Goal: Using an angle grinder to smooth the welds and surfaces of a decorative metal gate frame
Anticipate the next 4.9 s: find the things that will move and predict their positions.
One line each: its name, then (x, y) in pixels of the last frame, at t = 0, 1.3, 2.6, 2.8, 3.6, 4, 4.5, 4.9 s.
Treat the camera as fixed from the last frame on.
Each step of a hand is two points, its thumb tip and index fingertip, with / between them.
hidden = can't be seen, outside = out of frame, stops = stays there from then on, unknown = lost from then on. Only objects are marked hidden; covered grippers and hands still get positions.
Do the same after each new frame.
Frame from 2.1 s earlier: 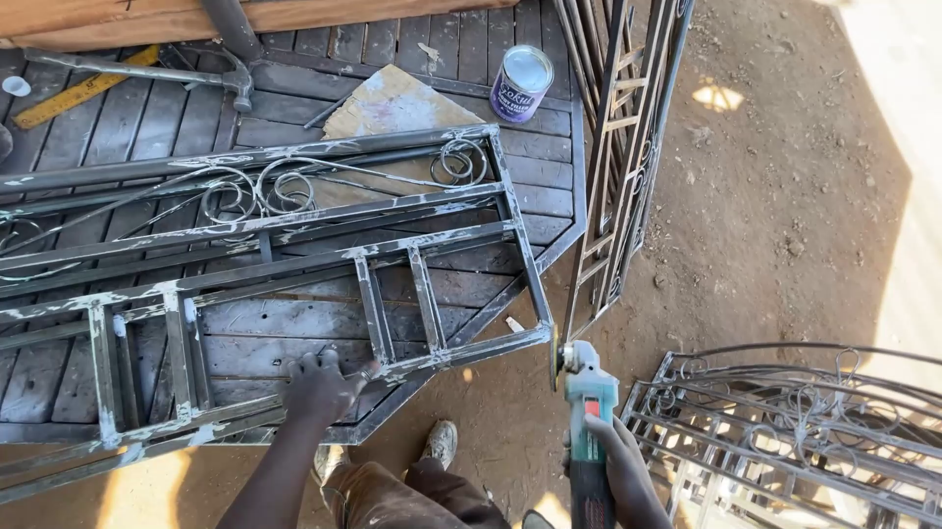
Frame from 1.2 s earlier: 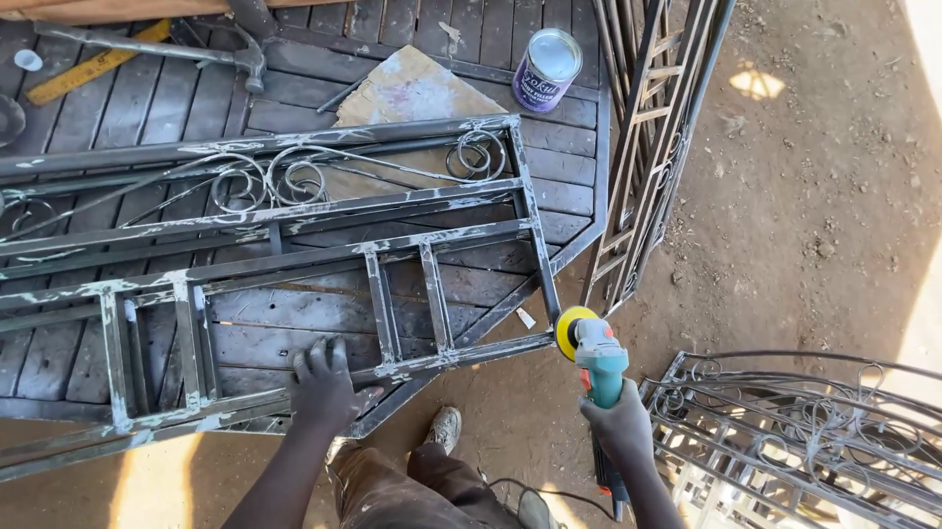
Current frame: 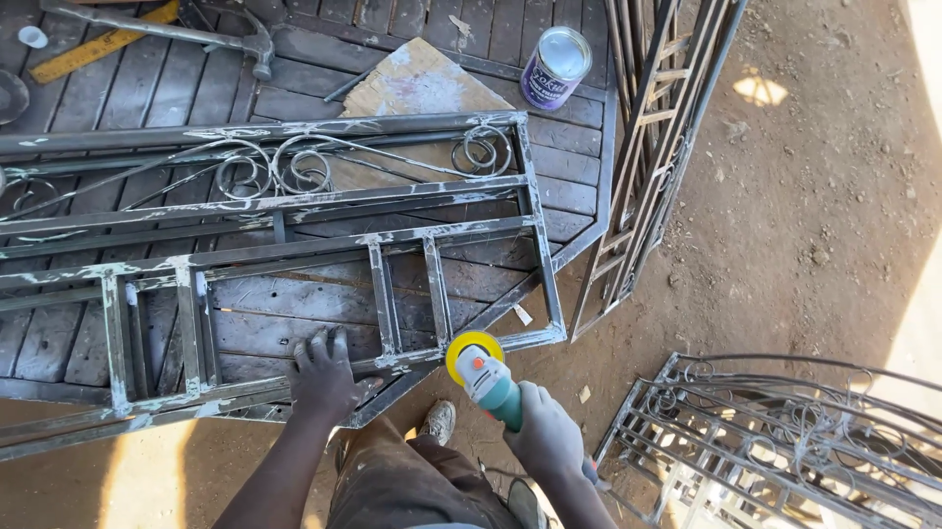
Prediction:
teal angle grinder with yellow disc: (496, 394) (430, 388) (432, 405) (406, 410) (385, 418) (484, 428) (435, 453) (444, 418)
left hand: (380, 381)/(337, 332) (218, 385)/(199, 390) (426, 469)/(413, 485) (422, 477)/(404, 497) (415, 471)/(403, 478) (481, 502)/(466, 495) outside (450, 499)/(455, 492)
right hand: (513, 429)/(521, 405) (410, 431)/(440, 414) (403, 442)/(433, 441) (380, 449)/(413, 446) (413, 458)/(409, 456) (462, 456)/(493, 450) (421, 502)/(448, 477) (429, 457)/(458, 444)

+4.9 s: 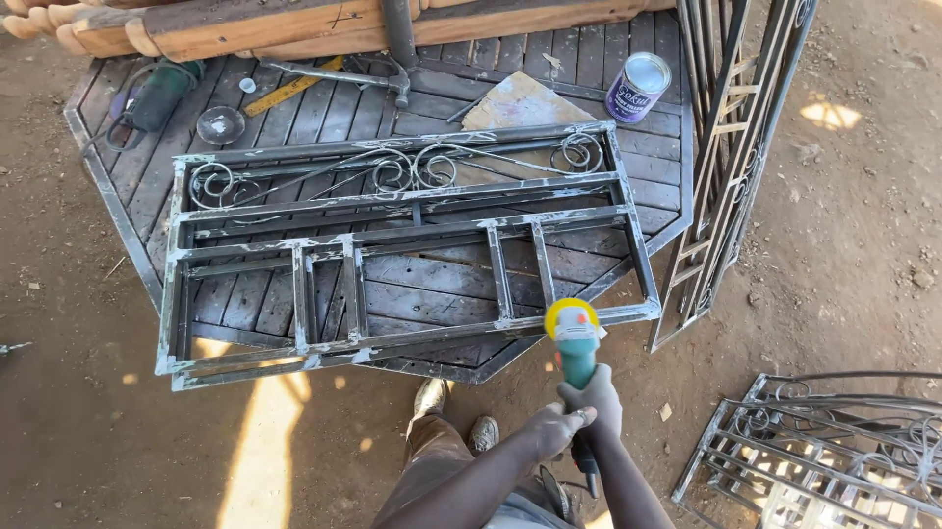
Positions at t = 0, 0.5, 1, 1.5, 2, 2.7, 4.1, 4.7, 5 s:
teal angle grinder with yellow disc: (577, 353) (531, 359) (539, 361) (358, 374) (336, 377) (304, 369) (307, 393) (316, 388) (315, 398)
left hand: (593, 409)/(590, 416) (567, 405)/(549, 420) (539, 409)/(529, 426) (383, 417)/(382, 426) (323, 424)/(329, 440) (319, 410)/(315, 429) (298, 426)/(295, 448) (328, 444)/(327, 455) (342, 439)/(335, 447)
right hand: (564, 387)/(586, 381) (531, 400)/(551, 385) (520, 391)/(549, 389) (353, 413)/(382, 402) (324, 408)/(358, 404) (288, 405)/(318, 390) (346, 431)/(366, 422) (303, 427)/(336, 414) (317, 434)/(343, 418)

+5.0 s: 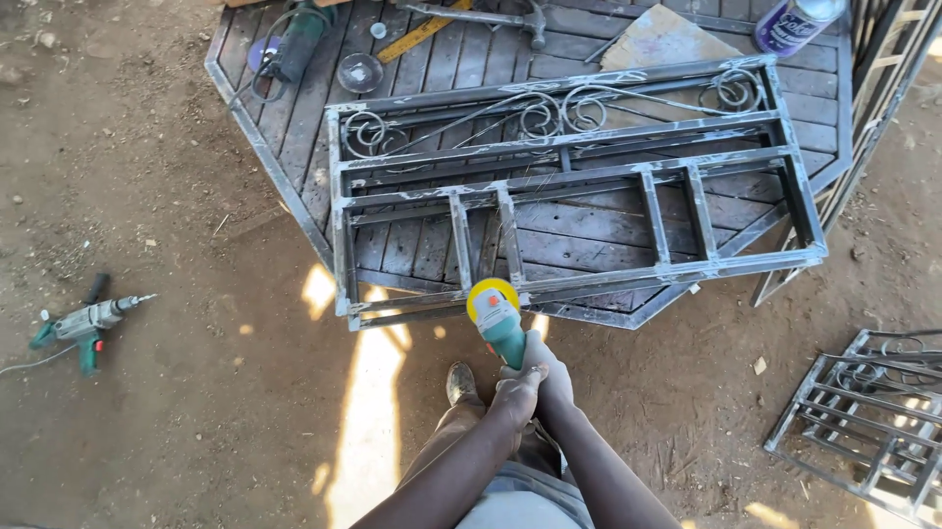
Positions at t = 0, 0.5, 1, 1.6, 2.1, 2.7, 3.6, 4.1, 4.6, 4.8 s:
teal angle grinder with yellow disc: (503, 334) (616, 316) (448, 329) (376, 330) (363, 325) (368, 314) (634, 325) (553, 325) (709, 293) (656, 285)
left hand: (544, 370)/(521, 379) (640, 367)/(600, 374) (490, 357)/(468, 380) (402, 347)/(396, 373) (392, 344)/(393, 369) (406, 331)/(405, 352) (594, 383)/(587, 397) (463, 331)/(440, 303) (501, 312)/(507, 283) (506, 313)/(513, 279)
right hand: (510, 367)/(530, 353) (596, 339)/(625, 336) (454, 337)/(469, 336) (382, 362)/(407, 342) (383, 363)/(386, 351) (367, 353)/(386, 323) (605, 343)/(643, 336) (553, 361)/(571, 336) (685, 309)/(711, 313) (636, 317)/(658, 309)

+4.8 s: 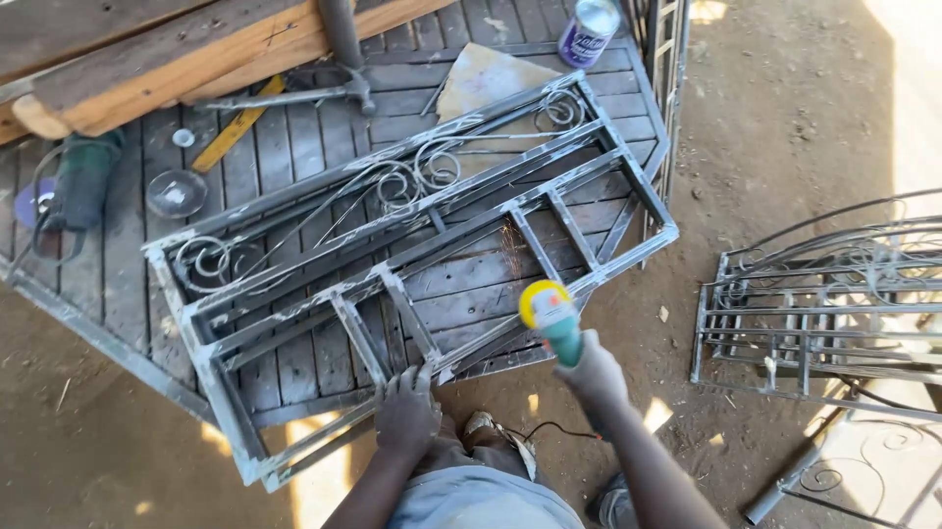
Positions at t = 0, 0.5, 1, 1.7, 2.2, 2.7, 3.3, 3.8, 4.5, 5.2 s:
teal angle grinder with yellow disc: (561, 332) (610, 316) (603, 272) (608, 268) (611, 263) (604, 258) (590, 191) (673, 158) (678, 155) (610, 174)
left hand: (433, 402)/(428, 364) (451, 368)/(443, 359) (504, 348)/(494, 337) (509, 349)/(499, 336) (511, 349)/(502, 338) (513, 347)/(501, 334) (521, 351)/(501, 325) (531, 351)/(501, 324) stops
right hand: (555, 370)/(571, 353) (604, 350)/(623, 331) (626, 297)/(616, 273) (637, 289)/(616, 263) (643, 281)/(621, 259) (637, 276)/(615, 252) (601, 218)/(609, 196) (667, 185)/(676, 170) (668, 180)/(687, 171) (627, 205)/(625, 178)

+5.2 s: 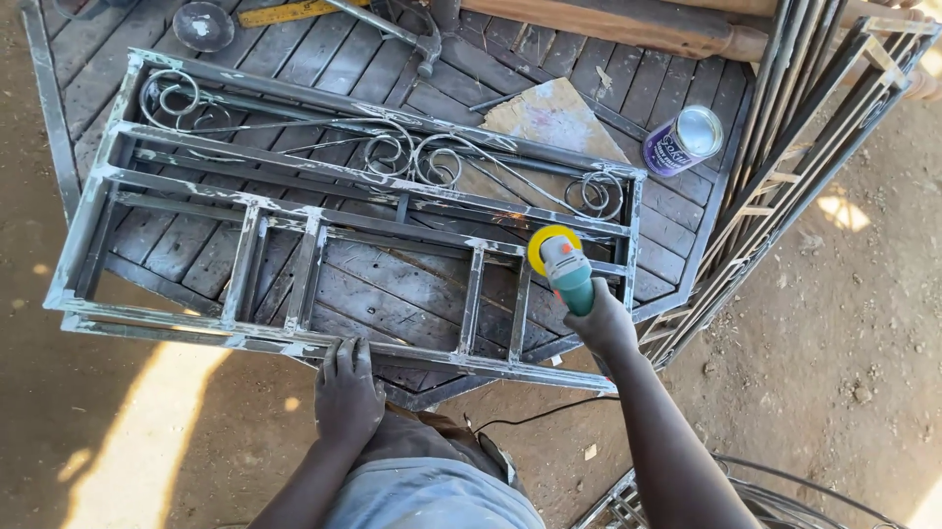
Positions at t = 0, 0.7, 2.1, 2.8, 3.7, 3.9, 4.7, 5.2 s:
teal angle grinder with yellow disc: (571, 278) (557, 324) (596, 285) (477, 259) (431, 260) (330, 229) (449, 268) (264, 246)
left hand: (378, 382)/(363, 339) (377, 381)/(363, 335) (381, 384)/(366, 336) (356, 354)/(344, 334) (208, 301)/(210, 298) (213, 305)/(208, 317) (211, 339)/(206, 331) (123, 304)/(104, 294)
right hand: (563, 319)/(584, 293) (577, 360)/(571, 323) (576, 317)/(604, 305) (459, 295)/(486, 286) (397, 282)/(416, 287) (301, 265)/(338, 256) (409, 289)/(454, 297) (251, 289)/(287, 270)

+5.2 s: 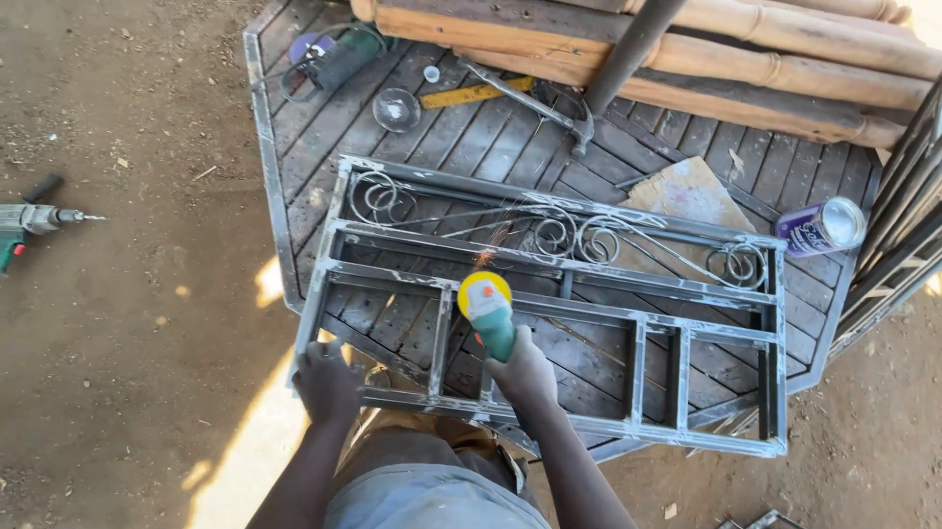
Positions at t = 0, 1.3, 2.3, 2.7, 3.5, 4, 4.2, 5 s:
teal angle grinder with yellow disc: (493, 323) (309, 278) (301, 266) (325, 237) (314, 234) (306, 193) (293, 186) (327, 217)
left hand: (355, 361)/(337, 349) (278, 362)/(281, 366) (292, 360)/(285, 367) (298, 361)/(292, 368) (295, 360)/(288, 363) (299, 363)/(294, 371) (301, 363)/(292, 372) (294, 360)/(290, 362)
right hand: (486, 363)/(510, 345) (300, 319)/(327, 298) (294, 304)/(317, 288) (316, 274)/(340, 256) (303, 269)/(330, 255) (293, 225)/(324, 209) (278, 216)/(311, 207) (317, 248)/(347, 230)

